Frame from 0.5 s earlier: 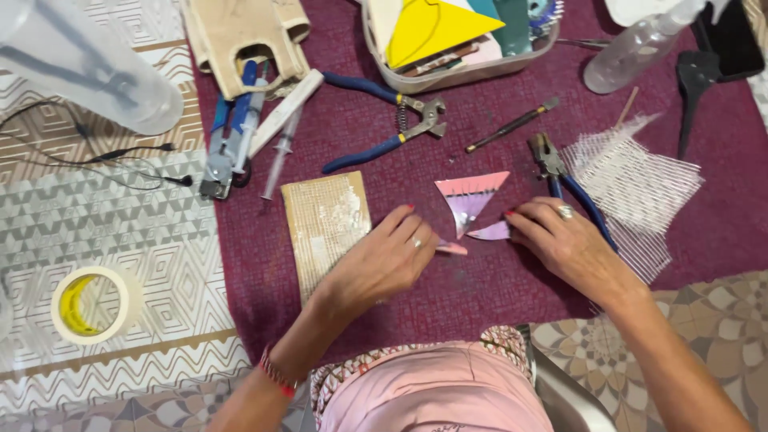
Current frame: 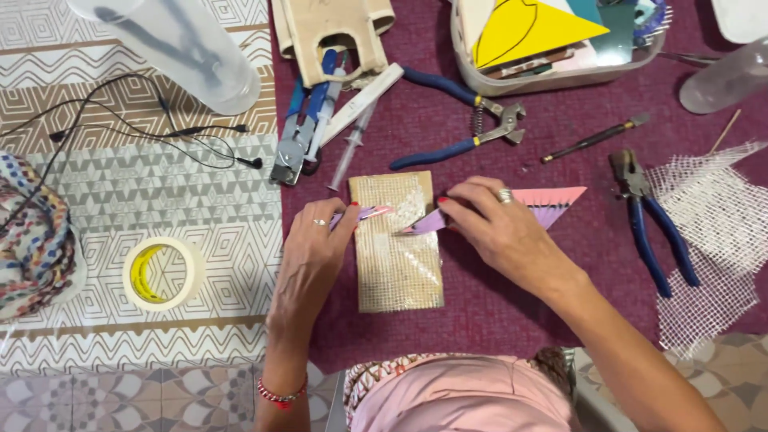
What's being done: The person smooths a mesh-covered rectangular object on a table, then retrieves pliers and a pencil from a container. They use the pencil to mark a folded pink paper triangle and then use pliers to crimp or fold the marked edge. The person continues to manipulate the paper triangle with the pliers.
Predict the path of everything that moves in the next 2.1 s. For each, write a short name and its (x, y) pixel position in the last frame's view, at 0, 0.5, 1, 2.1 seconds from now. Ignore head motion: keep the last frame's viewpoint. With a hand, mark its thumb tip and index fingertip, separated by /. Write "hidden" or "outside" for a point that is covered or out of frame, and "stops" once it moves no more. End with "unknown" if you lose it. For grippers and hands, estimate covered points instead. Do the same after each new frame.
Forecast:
pink and purple narrow triangular piece: (430, 222) (413, 211) (420, 203) (441, 206)
left hand: (355, 221)/(357, 210) (355, 217)/(363, 203) (389, 225)/(389, 219) (425, 231)/(422, 233)
right hand: (457, 217)/(444, 202) (443, 213)/(443, 175) (451, 211)/(458, 175) (467, 207)/(467, 183)

